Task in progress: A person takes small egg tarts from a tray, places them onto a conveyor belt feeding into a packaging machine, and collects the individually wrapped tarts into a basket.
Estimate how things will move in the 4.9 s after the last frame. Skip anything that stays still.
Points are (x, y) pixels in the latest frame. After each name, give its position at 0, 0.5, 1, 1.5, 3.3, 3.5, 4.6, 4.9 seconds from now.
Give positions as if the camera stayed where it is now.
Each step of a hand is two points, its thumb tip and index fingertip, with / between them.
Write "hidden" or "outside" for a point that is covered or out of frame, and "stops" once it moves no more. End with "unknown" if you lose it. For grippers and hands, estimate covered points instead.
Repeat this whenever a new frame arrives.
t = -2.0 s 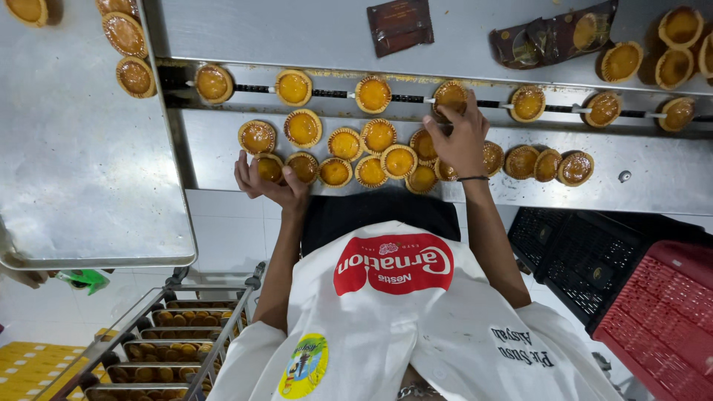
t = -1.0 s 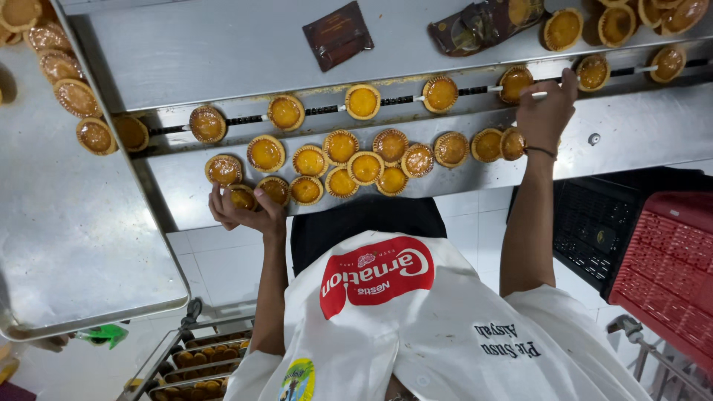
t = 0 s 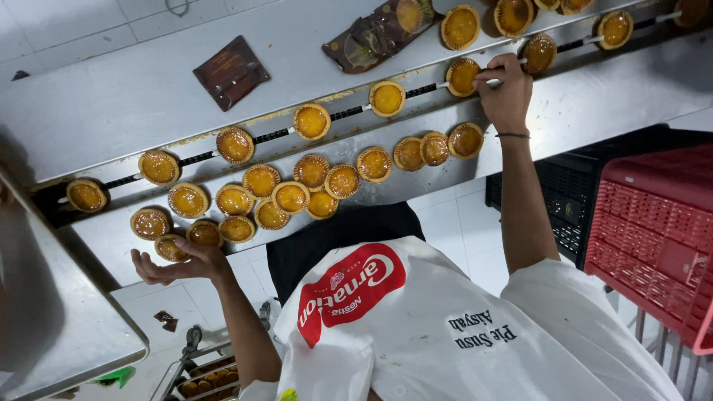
brown tart wrapper: (232, 72) (232, 72) (232, 72) (232, 72) hidden outside (193, 220) (192, 213)
left hand: (172, 242)/(141, 252) (171, 240)/(140, 250) (171, 241)/(149, 246) (177, 197)/(169, 190) outside outside (71, 313)/(101, 312) (98, 265)/(71, 255)
right hand: (475, 81)/(489, 70) (532, 66)/(542, 52) (542, 3)/(551, 4) (521, 95)/(507, 103) outside outside (182, 180)/(185, 200) (175, 198)/(177, 214)

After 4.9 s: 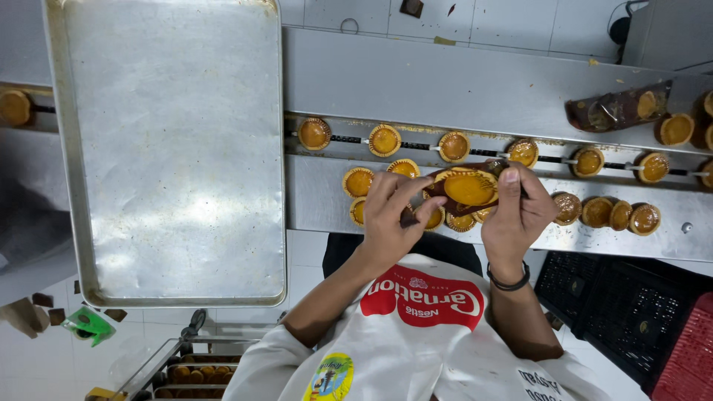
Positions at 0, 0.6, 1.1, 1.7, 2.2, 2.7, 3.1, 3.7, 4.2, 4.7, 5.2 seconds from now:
brown tart wrapper: (466, 189) (443, 195) (431, 202) (426, 208) (430, 213) (457, 219) (484, 217) (493, 212) (491, 206) stops
left hand: (443, 197)/(435, 180) (424, 191)/(425, 196) (413, 186)/(413, 196) (411, 195)/(412, 203) (422, 206)/(421, 213) (456, 203)/(453, 212) (488, 199)/(485, 210) (517, 236)/(501, 195) (497, 228)/(500, 190) (499, 223)/(499, 202) (498, 222)/(496, 204)
right hand: (514, 170)/(492, 184) (480, 189)/(467, 179) (464, 193)/(454, 175) (444, 204)/(446, 206) (448, 207)/(449, 210) (473, 210)/(473, 206) (503, 209)/(505, 209) (510, 201)/(513, 203) (509, 201)/(513, 204) (510, 202)/(513, 205) (503, 219)/(506, 209)

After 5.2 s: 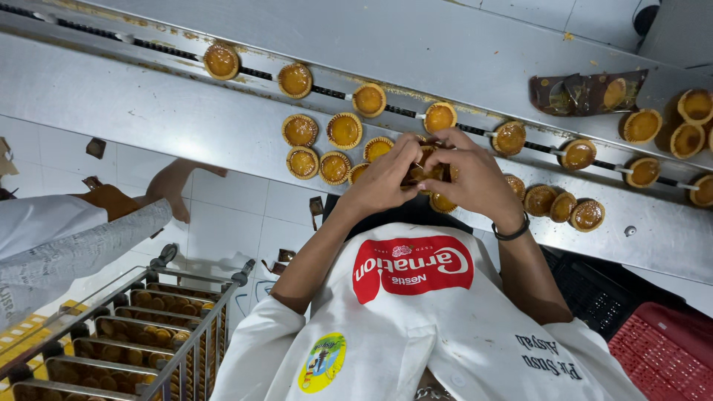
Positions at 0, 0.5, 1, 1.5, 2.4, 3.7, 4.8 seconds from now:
left hand: (422, 187)/(417, 166) (415, 188)/(414, 160) (416, 186)/(415, 154) (420, 181)/(419, 157) (424, 192)/(407, 167) (423, 179)/(435, 148) (434, 193)/(443, 155)
right hand: (421, 183)/(427, 173) (420, 174)/(421, 172) (421, 173)/(421, 169) (426, 171)/(425, 170) (473, 209)/(478, 162) (448, 148)/(446, 141) (531, 147)/(531, 138)

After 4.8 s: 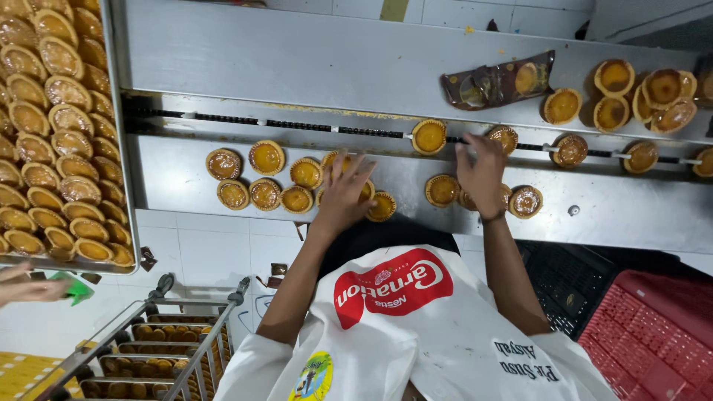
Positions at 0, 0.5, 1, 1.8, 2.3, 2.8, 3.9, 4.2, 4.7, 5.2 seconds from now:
egg tart: (362, 192) (358, 195) (413, 131) hidden hidden hidden hidden hidden hidden hidden
egg tart: (380, 206) (380, 206) (380, 206) (417, 160) hidden hidden hidden hidden hidden hidden
egg tart: (442, 189) (442, 189) (442, 189) (483, 159) hidden hidden hidden hidden hidden hidden
egg tart: (499, 197) (499, 197) (499, 197) (499, 197) (499, 197) (483, 179) hidden hidden hidden hidden
egg tart: (469, 197) (469, 197) (469, 197) (469, 197) (469, 197) (469, 166) hidden hidden hidden hidden
egg tart: (334, 164) (334, 164) (334, 164) (334, 164) (341, 165) (377, 134) hidden hidden hidden hidden
egg tart: (306, 173) (306, 173) (306, 173) (306, 173) (306, 173) (306, 173) (307, 175) (310, 143) hidden hidden
egg tart: hidden hidden (333, 197) (333, 197) (333, 197) (333, 197) (237, 126) hidden hidden hidden
egg tart: (224, 164) (224, 164) (224, 164) (224, 164) (224, 164) (224, 164) (218, 166) (217, 167) (241, 177) (198, 121)
egg tart: (266, 157) (266, 157) (266, 157) (266, 157) (266, 157) (266, 157) (266, 157) (266, 157) (266, 157) (253, 122)
left hand: (373, 202)/(374, 164) (361, 188)/(367, 177) (398, 131)/(395, 120) (412, 153)/(407, 153) (358, 182)/(341, 143) (386, 154)/(373, 119) (258, 145)/(223, 117) (229, 172)/(215, 154) (240, 174)/(235, 170) (194, 125)/(194, 121)
right hand: (456, 144)/(458, 134) (494, 140)/(500, 134) (529, 136)/(542, 127) (473, 176)/(489, 145) (516, 208)/(522, 181) (461, 184)/(476, 154) (315, 188)/(290, 165) (307, 160)/(300, 128) (278, 153)/(273, 128) (281, 176)/(274, 143)

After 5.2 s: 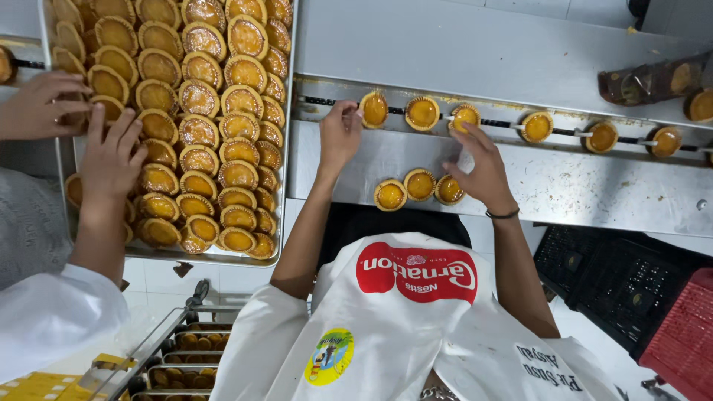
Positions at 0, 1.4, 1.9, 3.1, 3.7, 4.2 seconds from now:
small stack of egg tarts: hidden (251, 129) (251, 108) (336, 123) (417, 180) (442, 181)
left hand: (356, 115)/(354, 111) (275, 132)/(243, 110) (272, 108)/(240, 81) (353, 133)/(340, 97) (430, 196)/(431, 163) (453, 197)/(455, 164)
right hand: (447, 167)/(448, 133) (412, 140)/(422, 117) (391, 102)/(384, 101) (549, 133)/(549, 133) (498, 128)/(499, 122) (543, 132)/(541, 135)

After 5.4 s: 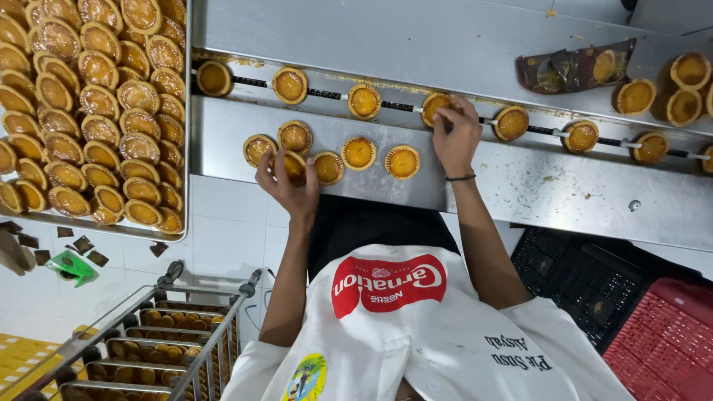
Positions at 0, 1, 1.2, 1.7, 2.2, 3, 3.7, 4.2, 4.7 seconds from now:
small stack of egg tarts: (290, 167) (279, 159) (287, 157) (306, 151) (301, 170) (271, 169) (269, 172) hidden hidden
small stack of egg tarts: hidden hidden hidden hidden hidden hidden hidden (138, 101) (123, 143)
left hand: (310, 161)/(284, 150) (301, 157)/(283, 145) (309, 156)/(292, 143) (328, 157)/(316, 141) (322, 180)/(315, 157) (280, 183)/(283, 162) (280, 188)/(267, 157) (154, 104)/(124, 79) (101, 144)/(97, 139)
right hand: (437, 115)/(437, 112) (556, 134)/(551, 133) (604, 135)/(595, 136) (591, 142)/(587, 145) (388, 148)/(395, 112) (359, 161)/(366, 136) (344, 166)/(348, 133) (255, 123)/(229, 100) (184, 155)/(176, 117)

